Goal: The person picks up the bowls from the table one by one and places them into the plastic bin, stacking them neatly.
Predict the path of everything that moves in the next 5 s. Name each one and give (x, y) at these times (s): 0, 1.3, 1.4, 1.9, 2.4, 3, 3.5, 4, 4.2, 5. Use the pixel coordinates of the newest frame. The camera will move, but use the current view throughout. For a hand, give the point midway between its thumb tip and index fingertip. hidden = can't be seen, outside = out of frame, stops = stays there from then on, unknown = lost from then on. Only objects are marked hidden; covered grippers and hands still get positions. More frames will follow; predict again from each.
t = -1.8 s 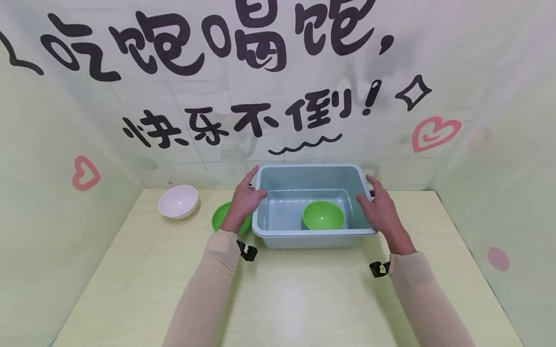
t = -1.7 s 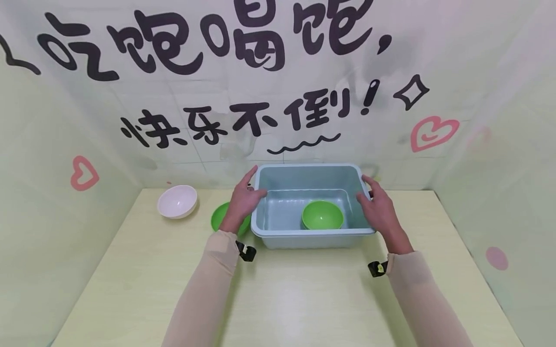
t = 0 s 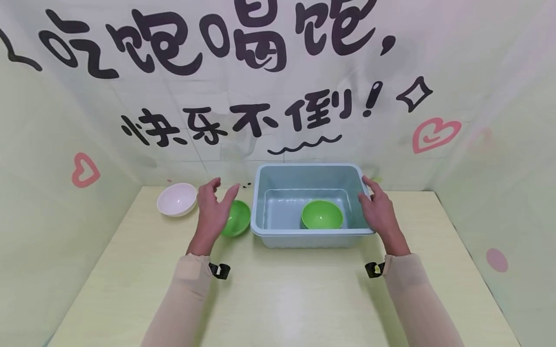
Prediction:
green plastic bowl: (232, 218) (232, 218) (232, 218) (233, 217) (233, 218) (233, 216) (226, 208) (219, 192) (220, 189) (247, 182)
left hand: (220, 182) (225, 214) (225, 214) (224, 215) (224, 216) (223, 214) (216, 206) (208, 190) (210, 187) (235, 180)

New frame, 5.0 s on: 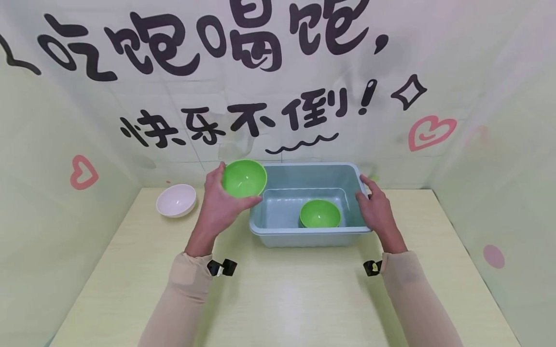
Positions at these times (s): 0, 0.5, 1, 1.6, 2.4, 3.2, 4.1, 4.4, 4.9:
green plastic bowl: (244, 180) (264, 179) (288, 184) (314, 197) (317, 206) (320, 209) stops
left hand: (233, 179) (253, 176) (277, 182) (302, 195) (308, 203) (311, 209) (309, 209) (309, 209) (311, 197)

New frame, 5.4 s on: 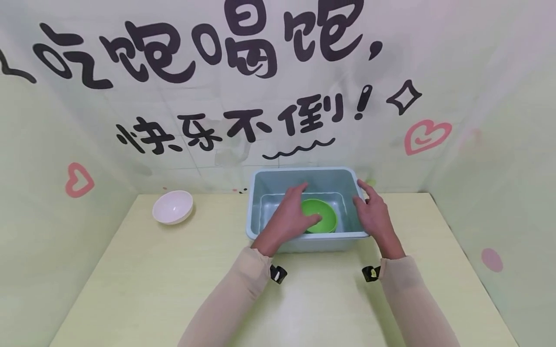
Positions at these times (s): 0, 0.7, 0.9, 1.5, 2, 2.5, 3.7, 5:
left hand: (306, 198) (283, 192) (264, 187) (222, 185) (199, 191) (190, 201) (170, 204) (167, 205)

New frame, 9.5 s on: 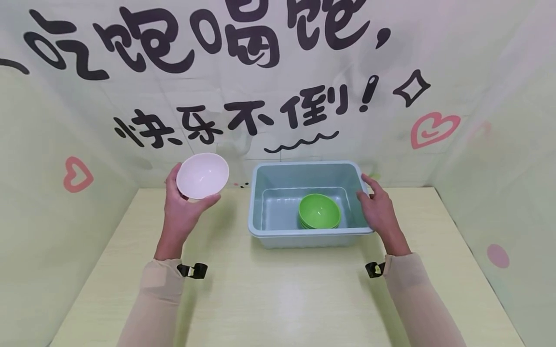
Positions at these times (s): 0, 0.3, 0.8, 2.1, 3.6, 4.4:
pale pink bowl: (202, 176) (213, 174) (228, 171) (282, 179) (320, 201) (322, 206)
left hand: (193, 179) (202, 176) (216, 173) (270, 181) (308, 200) (310, 206)

